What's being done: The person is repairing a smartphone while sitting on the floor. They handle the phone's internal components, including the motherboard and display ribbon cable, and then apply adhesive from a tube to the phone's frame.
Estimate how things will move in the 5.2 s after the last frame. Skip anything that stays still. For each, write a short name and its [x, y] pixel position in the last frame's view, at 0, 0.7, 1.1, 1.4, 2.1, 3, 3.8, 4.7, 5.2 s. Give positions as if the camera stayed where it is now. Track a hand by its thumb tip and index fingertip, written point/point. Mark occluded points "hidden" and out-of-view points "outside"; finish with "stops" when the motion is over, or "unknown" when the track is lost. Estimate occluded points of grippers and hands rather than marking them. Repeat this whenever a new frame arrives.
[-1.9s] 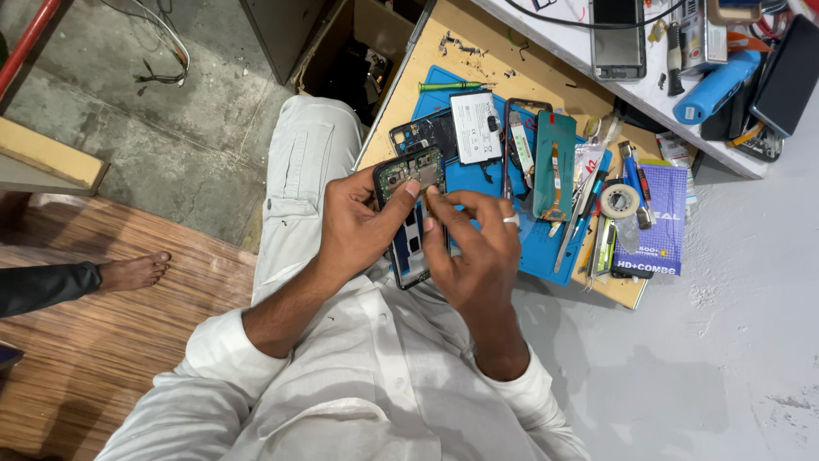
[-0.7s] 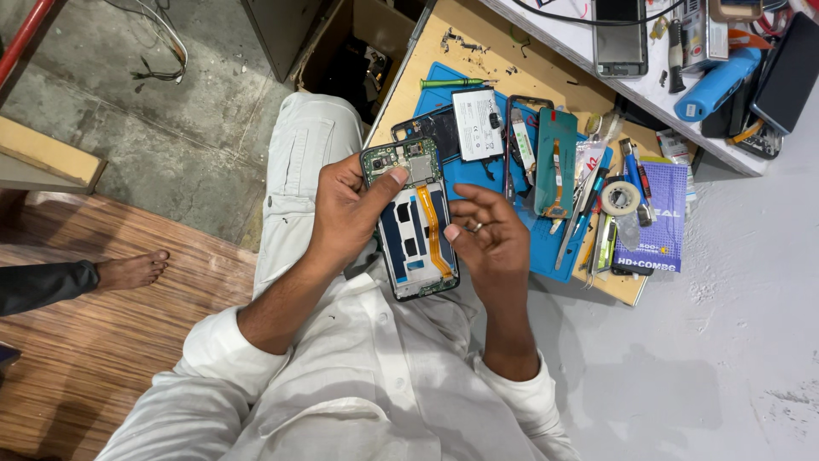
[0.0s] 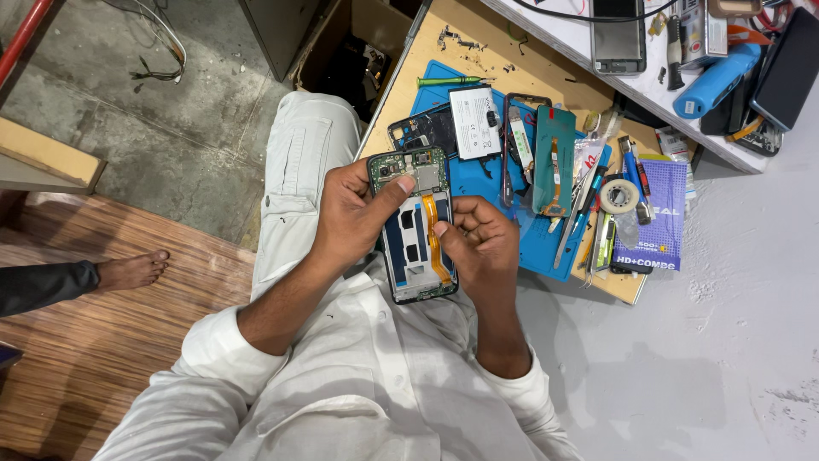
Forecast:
opened smartphone chassis with motherboard: [415, 224] [420, 230] [421, 231] [410, 223] [406, 222] [408, 228] [398, 219] stops
left hand: [408, 181]/[417, 179] [417, 193]/[423, 193] [421, 198]/[425, 195] [402, 179]/[413, 177] [400, 177]/[408, 178] [402, 183]/[410, 182] [389, 172]/[396, 175] stops
right hand: [439, 225]/[438, 211] [439, 218]/[445, 228] [438, 214]/[444, 227] [431, 235]/[429, 216] [423, 244]/[423, 211] [426, 224]/[430, 233] [417, 244]/[411, 221] [419, 233]/[416, 241] [422, 228]/[410, 239]

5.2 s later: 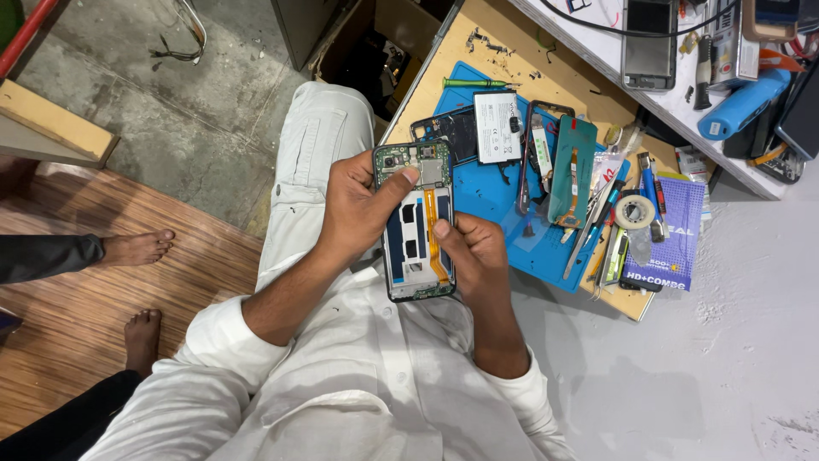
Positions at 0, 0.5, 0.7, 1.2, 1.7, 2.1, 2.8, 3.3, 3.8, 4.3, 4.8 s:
left hand: [412, 171]/[419, 173] [402, 165]/[410, 171] [404, 163]/[411, 171] [399, 157]/[407, 161] [402, 159]/[409, 164] [410, 165]/[416, 171] [416, 180]/[421, 182] [415, 173]/[425, 174] [424, 179]/[428, 180] [421, 182]/[428, 183] [423, 185]/[427, 187]
right hand: [437, 227]/[424, 237] [426, 246]/[424, 250] [426, 236]/[415, 237] [449, 229]/[426, 240] [423, 243]/[415, 241] [428, 235]/[417, 234] [431, 219]/[429, 249] [453, 204]/[432, 221] [433, 219]/[438, 201] stops

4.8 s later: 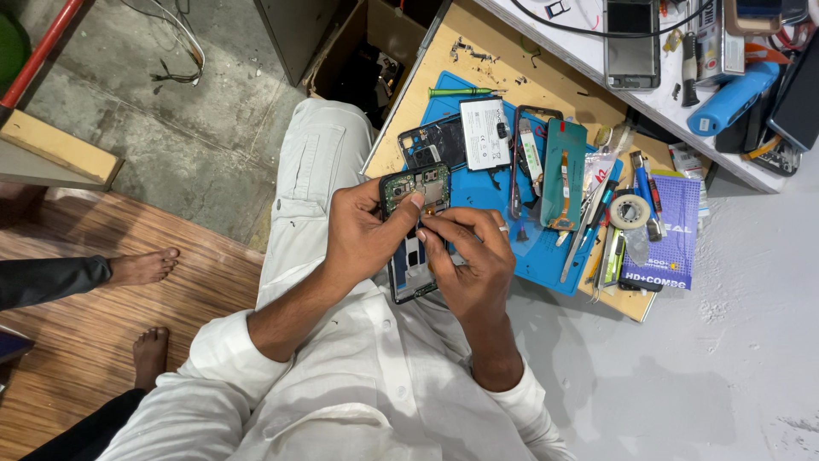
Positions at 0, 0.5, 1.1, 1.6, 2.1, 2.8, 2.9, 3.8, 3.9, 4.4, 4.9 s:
opened smartphone chassis with motherboard: [416, 233] [417, 233] [414, 234] [426, 230] [426, 232] [408, 213] [409, 213] [426, 238] [432, 247] [439, 263] [434, 267]
left hand: [416, 198]/[421, 200] [419, 199]/[421, 206] [417, 200]/[419, 209] [424, 206]/[428, 201] [423, 210]/[426, 201] [390, 166]/[401, 167] [390, 167]/[402, 168] [424, 198]/[430, 202] [433, 208]/[441, 207] [449, 232]/[451, 226] [448, 241]/[433, 248]
right hand: [424, 234]/[428, 217] [423, 235]/[427, 219] [420, 236]/[423, 227] [440, 223]/[450, 221] [429, 223]/[440, 222] [460, 250]/[468, 222] [459, 251]/[466, 226] [466, 239]/[471, 213] [463, 233]/[469, 205] [464, 228]/[470, 209] [460, 223]/[470, 217]

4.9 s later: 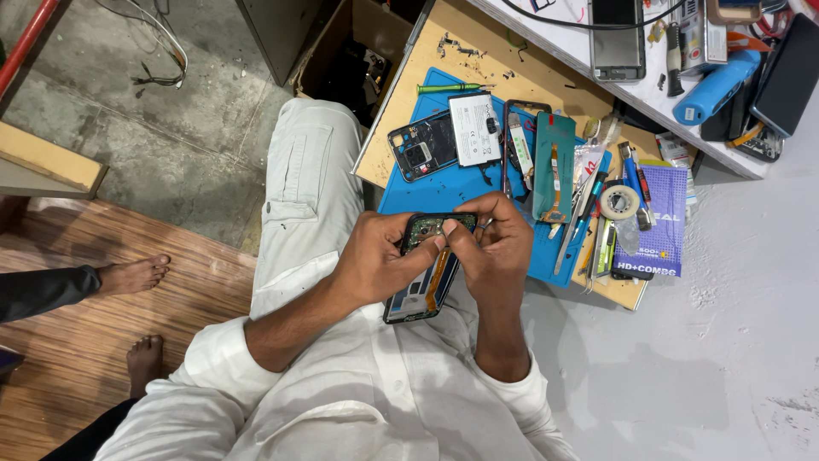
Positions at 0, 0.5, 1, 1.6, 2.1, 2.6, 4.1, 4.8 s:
opened smartphone chassis with motherboard: [426, 266] [428, 267] [458, 233] [461, 227] [450, 217] [364, 183] [403, 207] [424, 201]
left hand: [438, 240]/[424, 248] [436, 230]/[440, 227] [465, 251]/[444, 174] [474, 281]/[468, 204] [443, 256]/[442, 201] [337, 164]/[353, 135] [373, 177]/[397, 151] [414, 173]/[423, 152]
right hand: [451, 222]/[460, 216] [456, 239]/[462, 221] [483, 214]/[491, 212] [477, 218]/[487, 215] [449, 234]/[460, 218] [532, 189]/[581, 178] [519, 178]/[575, 159] [530, 156]/[583, 143]

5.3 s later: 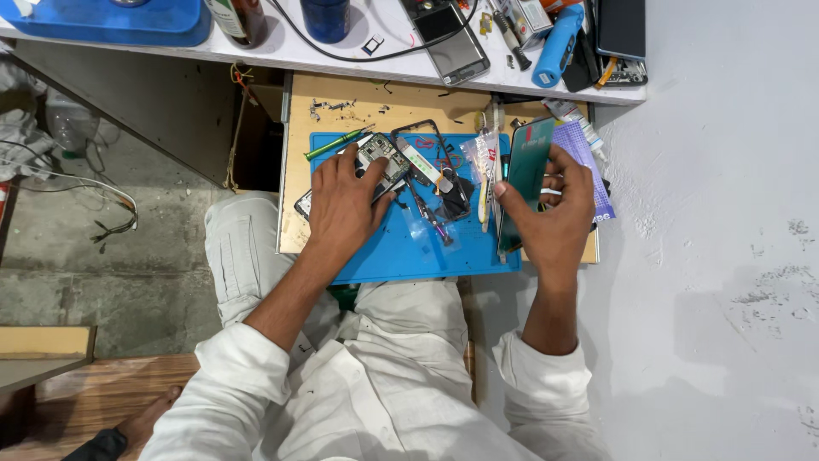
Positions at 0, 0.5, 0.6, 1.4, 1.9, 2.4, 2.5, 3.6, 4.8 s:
teal replacement display with orange ribbon cable: [526, 183] [455, 225] [441, 232] [415, 275] [410, 278] [378, 231] [381, 228] [363, 206] [345, 214]
small red pull tab: [529, 132] [436, 186] [419, 194] [400, 242] [429, 232] hidden hidden [381, 331] [381, 331]
left hand: [391, 197]/[383, 160] [409, 225]/[418, 191] [412, 231]/[423, 202] [402, 262]/[408, 226] [396, 260]/[406, 238] [347, 211]/[360, 201] [348, 209]/[361, 196] [279, 257]/[389, 206] [273, 286]/[387, 223]
right hand: [497, 188]/[545, 149] [425, 246]/[479, 185] [415, 248]/[467, 190] [406, 250]/[419, 233] [429, 238]/[435, 230] [509, 211]/[515, 201] [463, 232]/[468, 208] [418, 271]/[400, 287] [385, 282]/[398, 261]

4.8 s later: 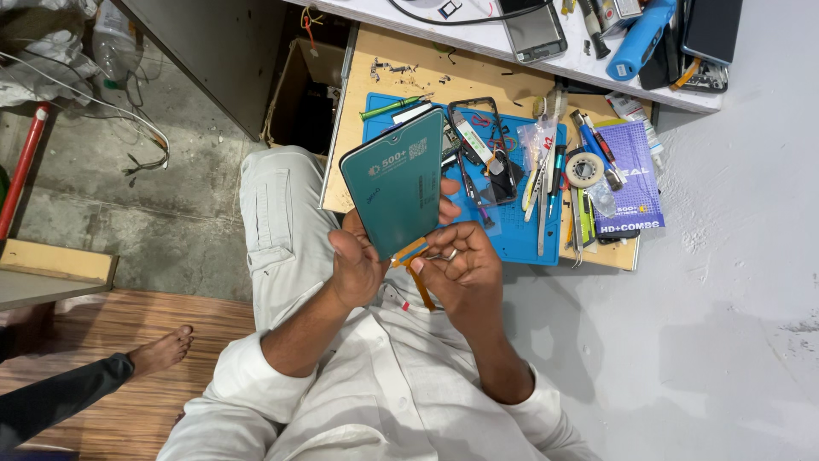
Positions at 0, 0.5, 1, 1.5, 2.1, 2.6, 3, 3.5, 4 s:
teal replacement display with orange ribbon cable: [397, 183] [369, 160] [394, 167] [443, 160] [485, 174] [492, 179] [481, 173] [471, 165] [466, 164]
left hand: [326, 242]/[437, 199] [336, 183]/[407, 146] [410, 208]/[430, 173] [432, 235]/[437, 204] [452, 229]/[462, 208] [453, 234]/[460, 213] [448, 235]/[453, 208] [444, 233]/[448, 208] [442, 232]/[446, 206]
right hand: [419, 259]/[435, 240] [411, 259]/[421, 247] [436, 225]/[448, 195] [466, 219]/[481, 213] [482, 234]/[488, 224] [462, 246]/[468, 237] [452, 248]/[459, 241] [449, 249]/[455, 244] [444, 245]/[451, 244]

